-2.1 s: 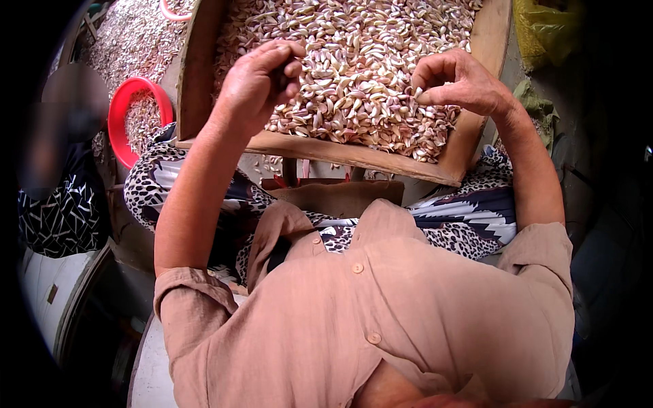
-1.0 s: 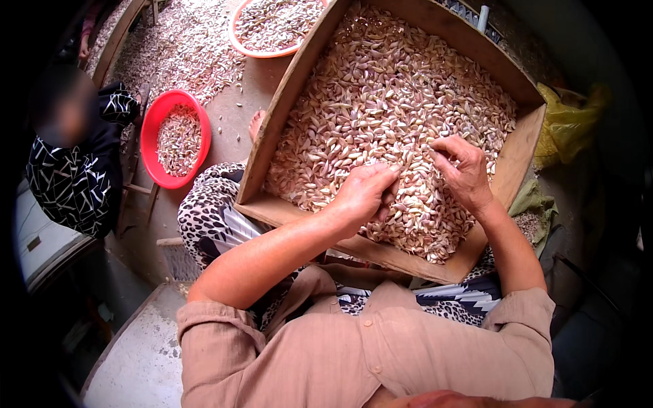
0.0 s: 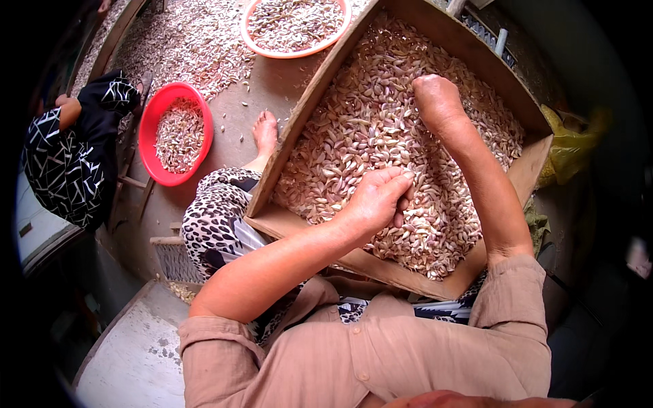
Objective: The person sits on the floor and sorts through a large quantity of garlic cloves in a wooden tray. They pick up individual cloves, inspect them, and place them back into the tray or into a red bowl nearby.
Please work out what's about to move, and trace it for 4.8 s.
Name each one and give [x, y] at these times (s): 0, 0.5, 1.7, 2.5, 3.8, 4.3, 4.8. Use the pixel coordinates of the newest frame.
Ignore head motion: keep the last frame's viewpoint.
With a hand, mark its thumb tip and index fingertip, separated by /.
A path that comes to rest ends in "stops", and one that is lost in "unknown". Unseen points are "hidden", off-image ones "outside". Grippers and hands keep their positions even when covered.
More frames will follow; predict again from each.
handful of garlic cloves: [402, 200] [403, 198] [389, 182] [393, 189] [383, 178] [384, 190] [395, 181]
garlic clove: hidden [427, 95] [397, 175] hidden hidden hidden hidden
garlic clove: hidden hidden hidden [435, 66] [416, 107] hidden hidden
left hand: [411, 175]/[409, 196] [413, 171]/[413, 192] [386, 152]/[403, 170] [396, 158]/[404, 181] [382, 143]/[397, 164] [388, 158]/[395, 179] [385, 148]/[409, 172]
right hand: [426, 95]/[422, 93] [433, 98]/[425, 90] [413, 165]/[410, 157] [437, 71]/[443, 71] [426, 112]/[426, 105] [507, 155]/[512, 135] [511, 127]/[527, 117]

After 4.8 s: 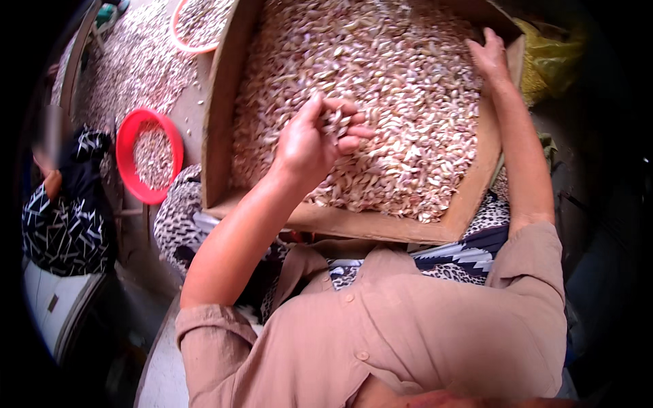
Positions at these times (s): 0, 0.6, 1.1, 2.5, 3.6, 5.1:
handful of garlic cloves: [335, 122] [338, 122] [346, 131] [333, 152] [339, 153] hidden
left hand: [313, 94]/[346, 109] [310, 90]/[362, 99] [337, 104]/[364, 110] [336, 116]/[347, 136] [345, 125]/[357, 141] [396, 233]/[384, 233]
right hand: [466, 38]/[482, 25] [457, 95]/[450, 79] [441, 96]/[436, 85] [384, 128]/[382, 134] [439, 93]/[435, 85] [360, 218]/[333, 202]

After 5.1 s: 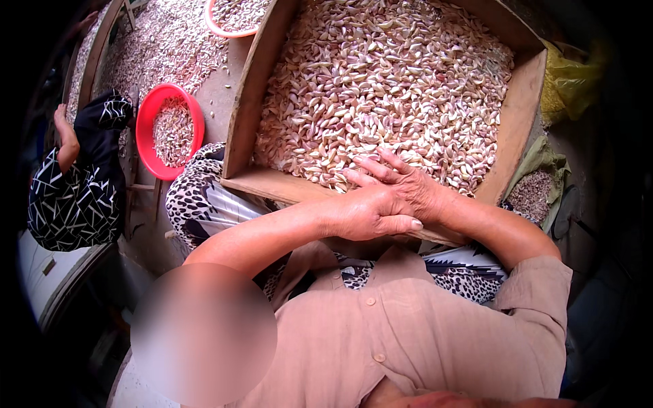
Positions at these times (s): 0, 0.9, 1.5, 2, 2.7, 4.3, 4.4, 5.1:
left hand: [415, 230]/[402, 230] [421, 212]/[386, 221] [418, 206]/[385, 217] [418, 206]/[386, 217] [422, 238]/[402, 234] [429, 232]/[406, 232] [428, 231]/[405, 232] [431, 217]/[398, 227]
right hand: [378, 214]/[353, 194] [425, 99]/[417, 71] [504, 107]/[499, 101] [508, 102]/[501, 91] [492, 96]/[490, 89] [291, 139]/[281, 132] [290, 129]/[280, 123] [462, 161]/[463, 149]

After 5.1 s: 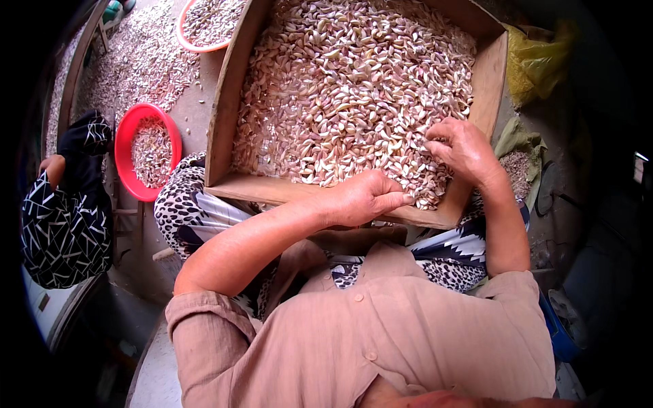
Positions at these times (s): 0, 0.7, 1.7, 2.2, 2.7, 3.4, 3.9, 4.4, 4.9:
garlic clove: hidden hidden hidden hidden [411, 62] [385, 146] [399, 157] hidden hidden
left hand: [411, 198]/[380, 212] [410, 196]/[379, 210] [406, 192]/[375, 207] [406, 188]/[378, 205] [394, 153]/[379, 181] [386, 139]/[383, 165] [397, 152]/[385, 182] [393, 163]/[391, 183] [387, 159]/[388, 175]
right hand: [434, 144]/[434, 133] [439, 88]/[435, 83] [430, 56]/[428, 46] [414, 54]/[413, 45] [415, 64]/[412, 59] [392, 150]/[392, 143] [403, 166]/[403, 159] [385, 105]/[382, 100] [375, 101]/[372, 91]

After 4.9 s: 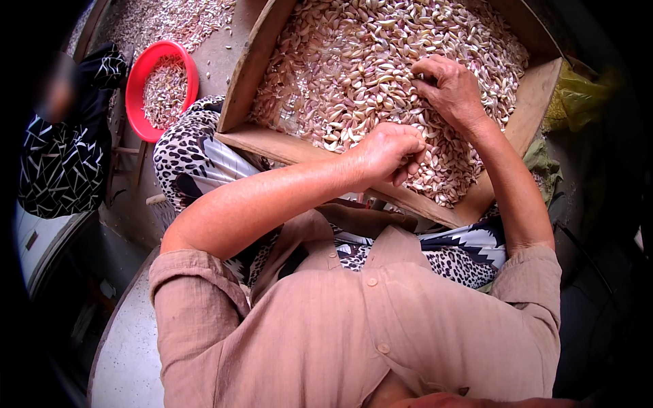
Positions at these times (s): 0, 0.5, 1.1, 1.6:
garlic clove: [416, 78] [415, 118] hidden hidden
left hand: [421, 144]/[419, 162] [401, 106]/[413, 134] [447, 206]/[409, 211] [432, 237]/[403, 224]
right hand: [419, 82]/[418, 71] [425, 121]/[423, 113] [457, 90]/[458, 82] [462, 101]/[458, 91]

